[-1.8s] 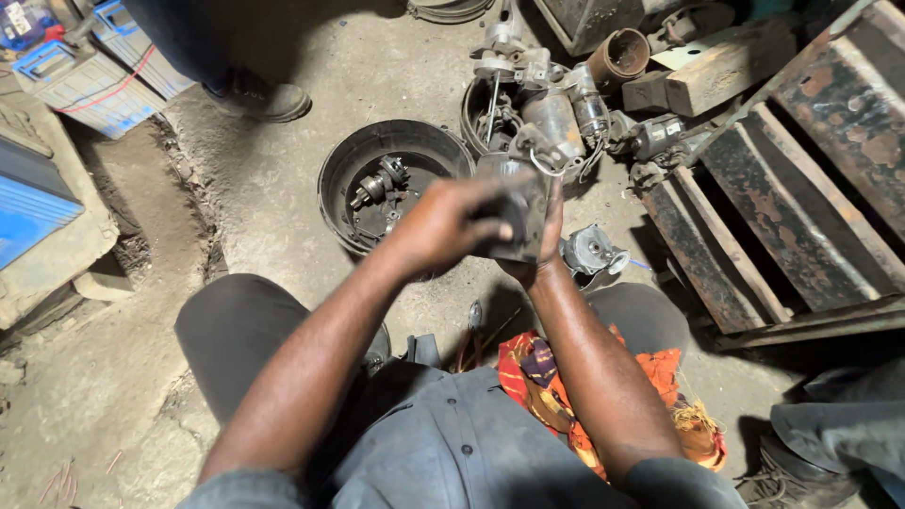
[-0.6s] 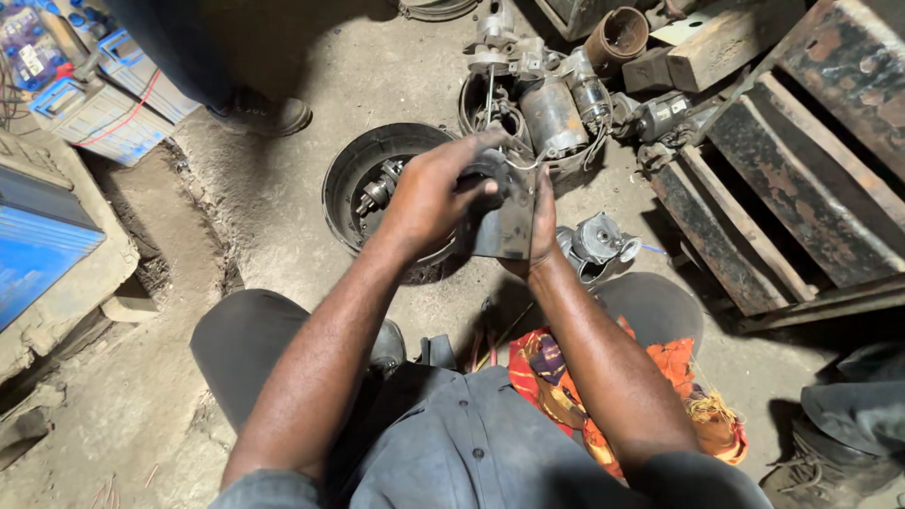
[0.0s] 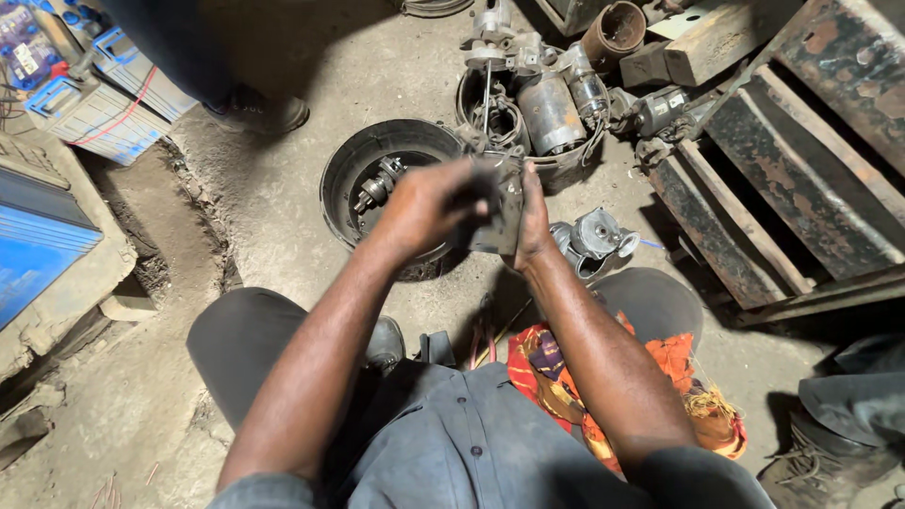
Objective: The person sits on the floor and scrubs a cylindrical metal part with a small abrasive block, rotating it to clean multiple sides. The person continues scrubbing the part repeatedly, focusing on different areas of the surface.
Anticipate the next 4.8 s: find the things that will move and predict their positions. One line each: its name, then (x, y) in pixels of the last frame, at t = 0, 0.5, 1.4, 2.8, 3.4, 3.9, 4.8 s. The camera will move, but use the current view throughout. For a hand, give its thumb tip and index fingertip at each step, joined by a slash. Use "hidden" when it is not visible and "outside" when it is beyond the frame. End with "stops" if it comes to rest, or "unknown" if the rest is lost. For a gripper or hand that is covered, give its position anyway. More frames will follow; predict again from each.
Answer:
small dark abrasive disc piece: (479, 189) (472, 262) (483, 275) (473, 241) (477, 213) (473, 236) (441, 210)
left hand: (490, 215)/(498, 179) (447, 266)/(469, 253) (462, 274)/(480, 255) (453, 239)/(473, 212) (459, 232)/(476, 201) (450, 224)/(474, 186) (447, 221)/(437, 183)
right hand: (536, 164)/(473, 174) (530, 164)/(482, 166) (528, 168)/(482, 170) (527, 176)/(486, 175) (530, 173)/(484, 171) (523, 172)/(476, 173) (529, 182)/(481, 176)

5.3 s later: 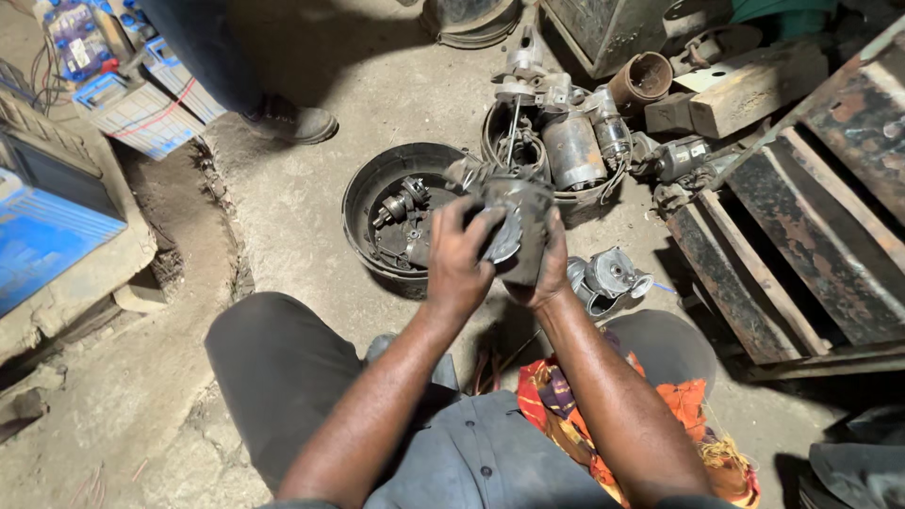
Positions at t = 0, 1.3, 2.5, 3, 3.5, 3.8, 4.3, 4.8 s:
dark cylindrical metal motor housing: (520, 230) (518, 239) (526, 243) (532, 252) (537, 250) (539, 250) (529, 238) (534, 228)
small dark abrasive disc piece: (499, 235) (503, 260) (504, 218) (514, 257) (505, 257) (509, 257) (503, 261) (516, 257)
left hand: (482, 261)/(500, 219) (492, 247)/(509, 214) (483, 260)/(503, 217) (500, 255)/(512, 219) (484, 262)/(503, 222) (487, 262)/(510, 220) (486, 289)/(505, 241) (495, 288)/(509, 232)
right hand: (561, 210)/(508, 200) (556, 211)/(505, 201) (570, 215)/(507, 202) (575, 217)/(508, 207) (578, 215)/(516, 203) (582, 215)/(522, 201) (581, 209)/(519, 198) (584, 208)/(527, 197)

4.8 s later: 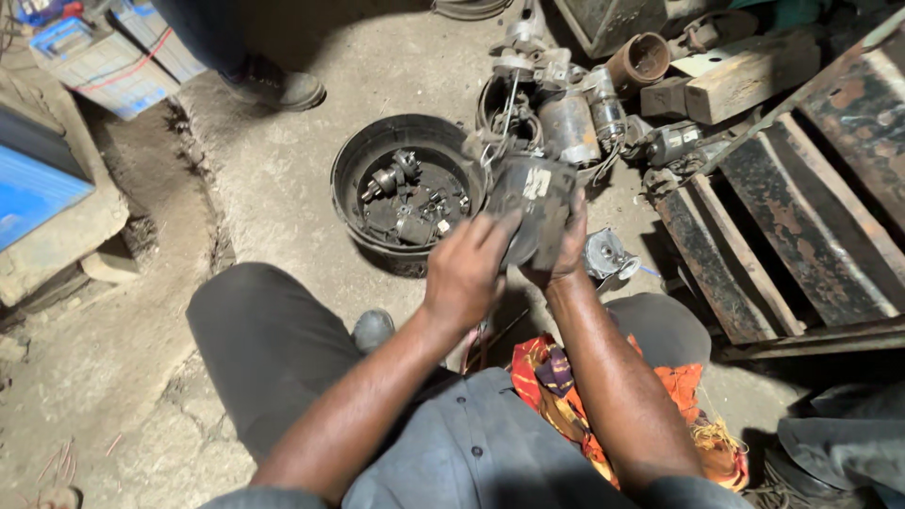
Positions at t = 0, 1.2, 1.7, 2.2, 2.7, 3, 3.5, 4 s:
dark cylindrical metal motor housing: (532, 209) (515, 213) (506, 216) (509, 213) (512, 221) (507, 216) stops
small dark abrasive disc piece: (516, 238) (494, 277) (489, 279) (499, 253) (511, 217) (498, 260) (508, 233) (495, 263)
left hand: (492, 268)/(512, 211) (475, 287)/(493, 254) (477, 269)/(496, 235) (473, 255)/(506, 225) (483, 241)/(510, 209) (473, 264)/(505, 235) (474, 257)/(502, 224) (474, 261)/(514, 238)
right hand: (584, 191)/(526, 177) (558, 189)/(511, 176) (547, 193)/(503, 186) (542, 194)/(500, 192) (548, 191)/(502, 189) (543, 194)/(506, 190) (539, 195)/(501, 193) (539, 193)/(508, 187)

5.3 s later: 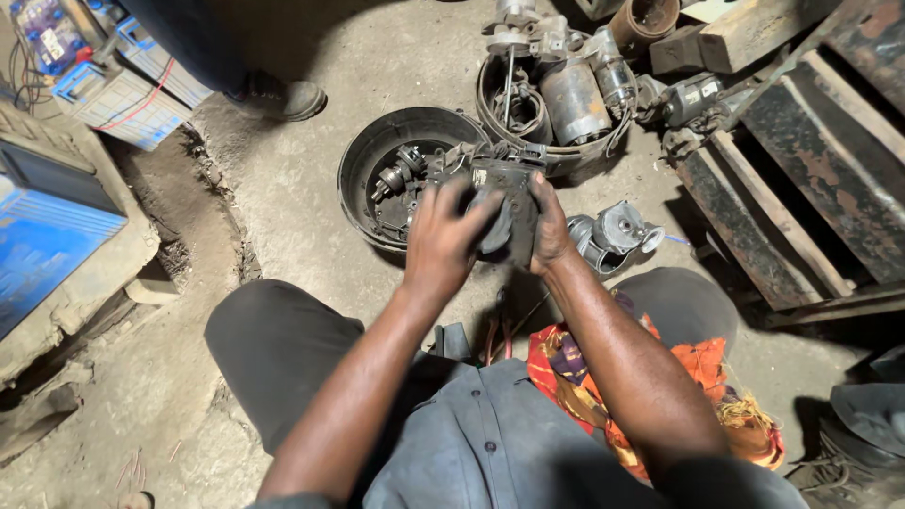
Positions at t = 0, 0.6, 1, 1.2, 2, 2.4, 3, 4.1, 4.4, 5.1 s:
dark cylindrical metal motor housing: (509, 212) (511, 219) (511, 227) (509, 224) (509, 227) (494, 235) (490, 244) (491, 236) (492, 234) (500, 229)
small dark abrasive disc piece: (492, 225) (496, 201) (491, 222) (485, 215) (449, 188) (466, 195) (504, 197) (439, 201) (471, 201) (424, 187)
left hand: (471, 228)/(498, 191) (476, 221)/(497, 178) (481, 220)/(494, 182) (465, 236)/(476, 197) (447, 203)/(459, 182) (467, 207)/(475, 183) (479, 213)/(499, 179) (436, 210)/(440, 185) (461, 217)/(461, 190) (418, 210)/(421, 185)
right hand: (537, 175)/(493, 174) (547, 178)/(504, 169) (552, 183)/(499, 184) (546, 189)/(499, 189) (557, 181)/(509, 187) (530, 189)/(477, 194) (491, 212)/(477, 197) (543, 205)/(475, 201) (542, 205)/(474, 204) (559, 186)/(477, 190)

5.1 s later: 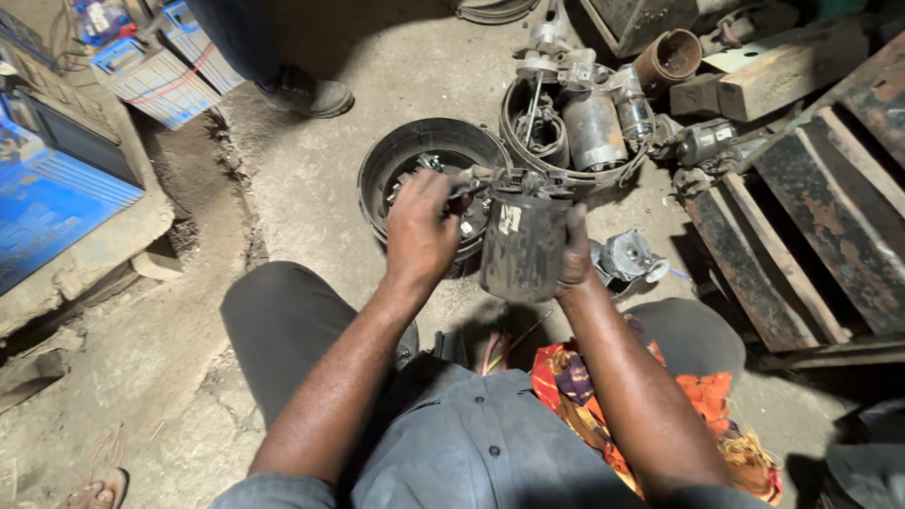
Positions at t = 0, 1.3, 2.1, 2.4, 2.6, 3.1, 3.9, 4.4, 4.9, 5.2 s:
dark cylindrical metal motor housing: (525, 242) (546, 220) (550, 227) (555, 236) (553, 235) (545, 232) (548, 231) (550, 233) (544, 238) (531, 242)
small dark abrasive disc piece: (458, 192) (536, 257) (521, 244) (519, 235) (529, 282) (487, 203) (492, 209) (491, 212) (503, 244) (465, 217)
left hand: (449, 213)/(456, 190) (513, 287)/(531, 247) (507, 260)/(532, 221) (523, 273)/(531, 225) (516, 264)/(541, 230) (504, 215)/(498, 196) (512, 221)/(504, 206) (510, 221)/(504, 207) (487, 241)/(518, 223) (490, 221)/(489, 209)
right hand: (589, 207)/(506, 202) (607, 193)/(548, 178) (612, 195)/(530, 184) (615, 198)/(543, 188) (614, 200)/(538, 192) (607, 197)/(530, 187) (609, 201)/(538, 187) (608, 201)/(533, 190) (606, 198)/(533, 191) (586, 209)/(529, 193)

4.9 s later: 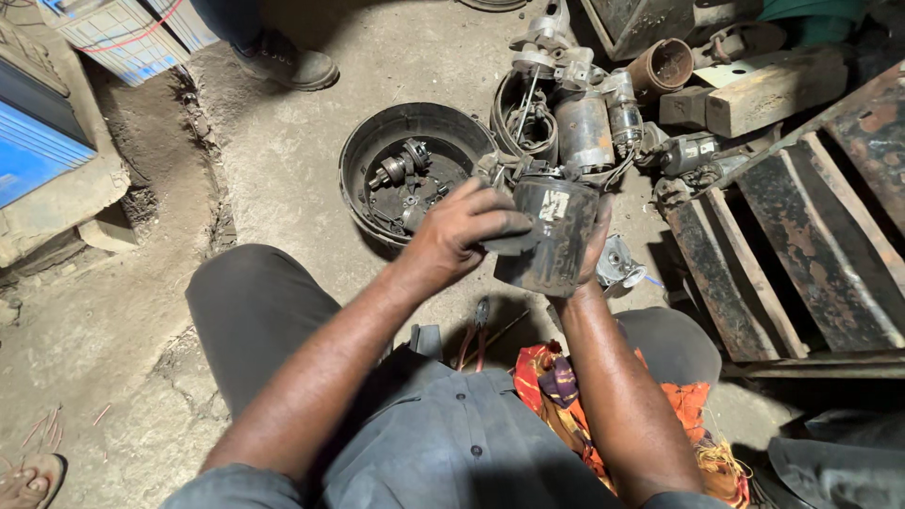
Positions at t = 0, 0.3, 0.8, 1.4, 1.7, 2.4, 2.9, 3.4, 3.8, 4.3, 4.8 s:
dark cylindrical metal motor housing: (546, 235) (535, 238) (522, 225) (527, 212) (514, 208) (464, 245) (465, 247) (463, 258) (446, 276) stops
small dark abrasive disc piece: (511, 239) (468, 205) (476, 219) (440, 203) (442, 196) (447, 181) (426, 252) (414, 285) (415, 234) (429, 254) (430, 259)
left hand: (493, 234)/(529, 219) (494, 212)/(493, 200) (460, 221)/(471, 187) (449, 206)/(447, 196) (457, 197)/(481, 198) (462, 179)/(457, 171) (419, 249)/(418, 249) (416, 289)/(409, 279) (416, 236)/(413, 225) (405, 268)/(427, 235) (443, 275)/(424, 240)
right hand: (614, 200)/(539, 185) (596, 211)/(537, 187) (522, 195)/(545, 177) (536, 191)/(577, 169) (500, 219)/(561, 159) (502, 237)/(455, 245) (479, 253)/(470, 241) (480, 258)/(463, 257) (469, 271)/(441, 274) (466, 270)/(435, 268) (458, 268)/(431, 270)

